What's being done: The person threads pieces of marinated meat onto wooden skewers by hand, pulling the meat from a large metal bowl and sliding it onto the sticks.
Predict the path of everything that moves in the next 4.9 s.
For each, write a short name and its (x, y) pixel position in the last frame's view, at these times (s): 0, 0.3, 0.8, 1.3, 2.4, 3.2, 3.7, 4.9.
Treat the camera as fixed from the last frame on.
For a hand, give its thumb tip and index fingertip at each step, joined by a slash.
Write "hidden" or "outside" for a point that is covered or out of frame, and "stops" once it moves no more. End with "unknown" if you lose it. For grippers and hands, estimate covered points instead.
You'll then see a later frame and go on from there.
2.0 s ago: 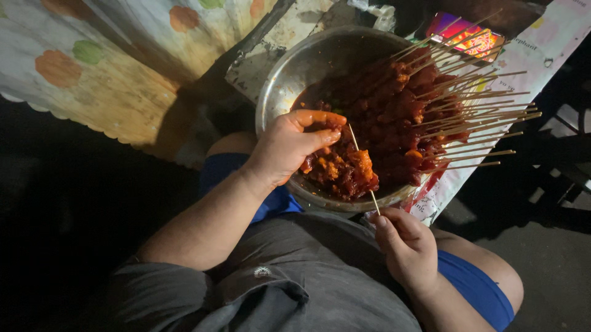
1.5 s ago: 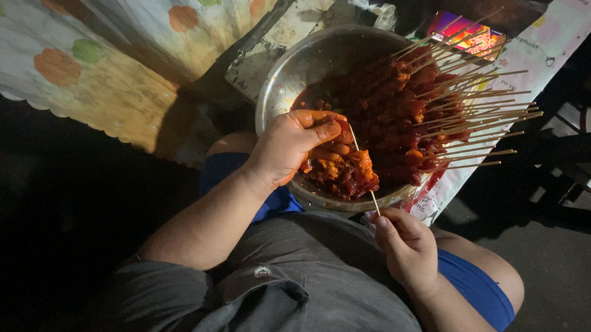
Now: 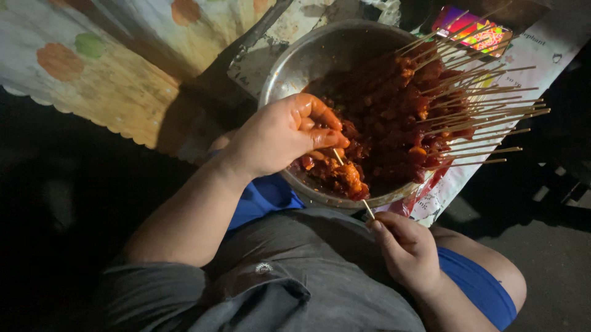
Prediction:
wooden skewer with meat: (352, 179) (357, 177) (358, 177) (371, 159) (369, 163) (387, 158) (399, 158) (400, 159)
marinated meat piece: (333, 139) (345, 144) (352, 154) (363, 130) (366, 149) (384, 147) (397, 148) (397, 148)
left hand: (331, 132)/(336, 123) (344, 137)/(344, 129) (349, 153)/(354, 149) (375, 162)/(385, 162) (363, 144)/(377, 154) (309, 123)/(309, 118) (314, 158)/(309, 154) (339, 136)/(353, 126)
right hand: (378, 227)/(372, 223) (380, 226)/(376, 221) (379, 227)/(373, 223) (383, 219)/(374, 215) (379, 222)/(374, 221) (397, 219)/(389, 216) (405, 220)/(397, 214) (406, 221)/(397, 217)

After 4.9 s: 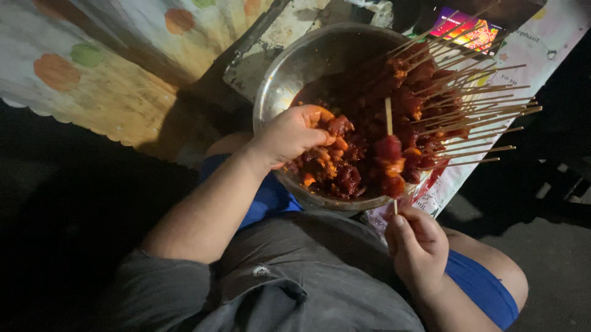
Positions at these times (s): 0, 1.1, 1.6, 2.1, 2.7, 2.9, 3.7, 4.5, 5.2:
wooden skewer with meat: (392, 159) (401, 158) (396, 158) (404, 158) (405, 159) (408, 159) (363, 167) (350, 171) (355, 172)
marinated meat piece: (389, 148) (399, 148) (393, 148) (402, 149) (402, 150) (405, 150) (358, 159) (346, 167) (350, 164)
marinated meat piece: hidden hidden hidden hidden hidden (342, 159) (314, 104) (306, 101) (332, 129)
left hand: (330, 137)/(344, 127) (324, 153)/(318, 146) (339, 182)/(346, 183) (316, 151)/(329, 142) (340, 177)/(342, 175) (345, 166)/(346, 157) (326, 115)/(331, 102) (321, 109)/(322, 100) (313, 107)/(337, 117)
right hand: (400, 219)/(391, 216) (404, 219)/(397, 214) (401, 219)/(392, 215) (405, 220)/(396, 214) (406, 221)/(399, 217) (409, 221)/(402, 215) (382, 225)/(375, 222) (377, 231)/(369, 226) (379, 226)/(371, 226)

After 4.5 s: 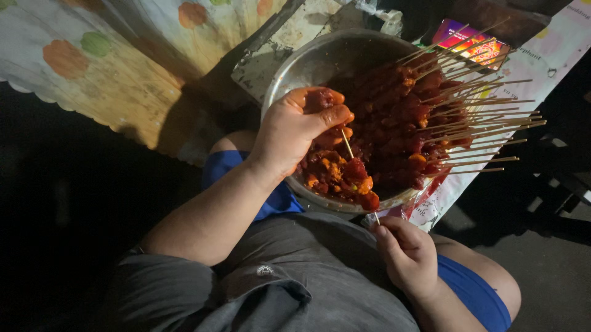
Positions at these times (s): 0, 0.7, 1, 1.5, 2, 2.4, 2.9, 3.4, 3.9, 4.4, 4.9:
wooden skewer with meat: (358, 173) (363, 175) (363, 174) (365, 173) (364, 173) (365, 174) (366, 174) (380, 159) (379, 156) (377, 159) (372, 164)
marinated meat piece: (355, 169) (359, 167) (359, 170) (361, 167) (361, 171) (361, 171) (362, 170) (374, 143) (375, 140) (372, 148) hidden
marinated meat piece: (325, 101) (349, 130) (350, 141) (355, 137) (357, 142) (360, 149) (362, 154) (371, 115) (373, 110) (368, 117) (359, 121)
left hand: (339, 110)/(341, 101) (333, 107)/(354, 119) (346, 116)/(359, 119) (345, 121)/(365, 130) (351, 125)/(367, 128) (355, 130)/(369, 138) (357, 133)/(370, 143) (390, 169)/(398, 166) (391, 176)/(400, 179) (389, 159)/(399, 172) (377, 145)/(391, 161)
right hand: (383, 234)/(375, 229) (385, 230)/(376, 229) (386, 232)/(375, 230) (383, 228)/(376, 224) (380, 229)/(374, 227) (381, 230)/(375, 227) (382, 232)/(376, 230) (389, 224)/(380, 222) (385, 224)/(379, 221) (384, 226)/(378, 223) (382, 228)/(376, 226)

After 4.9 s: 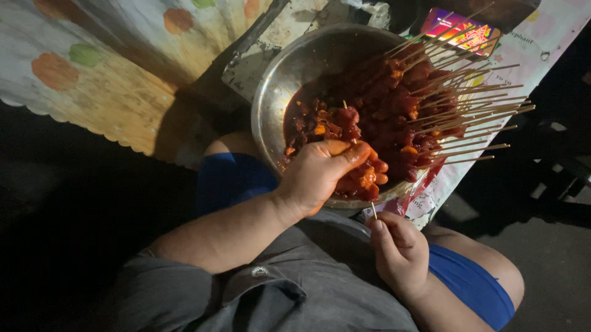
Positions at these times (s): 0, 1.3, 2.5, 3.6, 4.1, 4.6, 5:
wooden skewer with meat: (361, 161) (375, 156) (362, 161) (348, 164) (348, 167) (349, 172) (349, 176)
marinated meat piece: hidden (372, 151) (360, 159) (348, 167) (348, 171) (349, 174) (350, 178)
marinated meat piece: (348, 119) (369, 127) (353, 137) (338, 148) (340, 151) (340, 157) (342, 162)
marinated meat piece: hidden hidden (321, 115) (324, 113) (329, 122) (330, 137) (335, 148)
left hand: (362, 143)/(378, 158) (290, 156)/(292, 152) (312, 110)/(326, 103) (316, 110)/(322, 101) (320, 112)/(326, 106) (326, 130)/(329, 123) (330, 138)/(335, 130)
right hand: (376, 226)/(370, 223) (390, 221)/(382, 221) (384, 224)/(377, 222) (375, 225)/(369, 224) (376, 226)/(368, 224) (376, 230)/(373, 225) (376, 233)/(370, 229)

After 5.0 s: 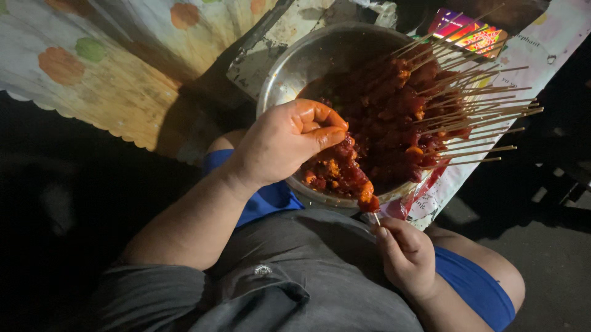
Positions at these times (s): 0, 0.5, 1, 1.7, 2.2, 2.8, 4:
wooden skewer with meat: (356, 174) (359, 165) (363, 159) (381, 153) (364, 75) hidden hidden
marinated meat piece: (356, 176) hidden hidden (379, 149) hidden hidden hidden
marinated meat piece: (349, 160) (349, 144) (356, 138) (376, 126) hidden hidden hidden
marinated meat piece: (344, 146) (341, 124) (349, 118) (373, 105) hidden hidden hidden
left hand: (339, 135)/(344, 128) (362, 160)/(370, 153) (373, 176)/(382, 159) (348, 155)/(352, 121) (349, 89)/(346, 86) (356, 104)/(352, 65) (347, 185)/(347, 171)
right hand: (382, 233)/(376, 228) (386, 230)/(379, 227) (387, 224)/(379, 226) (398, 219)/(392, 224) (402, 227)/(375, 224) (379, 253)/(367, 246) (368, 258)/(358, 250)

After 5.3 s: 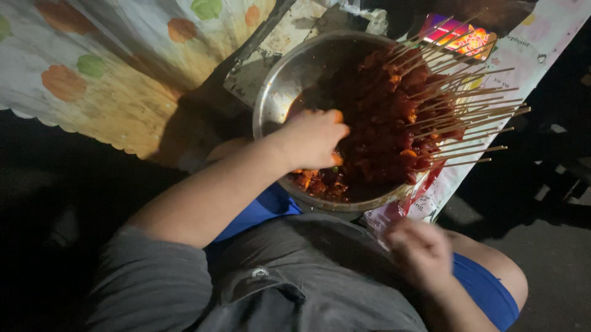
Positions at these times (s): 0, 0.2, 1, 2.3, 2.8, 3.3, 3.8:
bare wooden skewer: hidden hidden hidden hidden (445, 164) (458, 164) (406, 156)
left hand: (335, 164)/(337, 140) (338, 173)/(337, 143) (336, 179)/(333, 154) (356, 181)/(355, 137) (350, 188)/(354, 176) (341, 177)/(339, 164) (336, 173)/(338, 160)
right hand: (392, 235)/(388, 237) (461, 183)/(458, 182) (454, 98)/(459, 90) (443, 218)/(427, 207) (423, 209)/(415, 202) (429, 208)/(421, 193) (404, 203)/(391, 195)

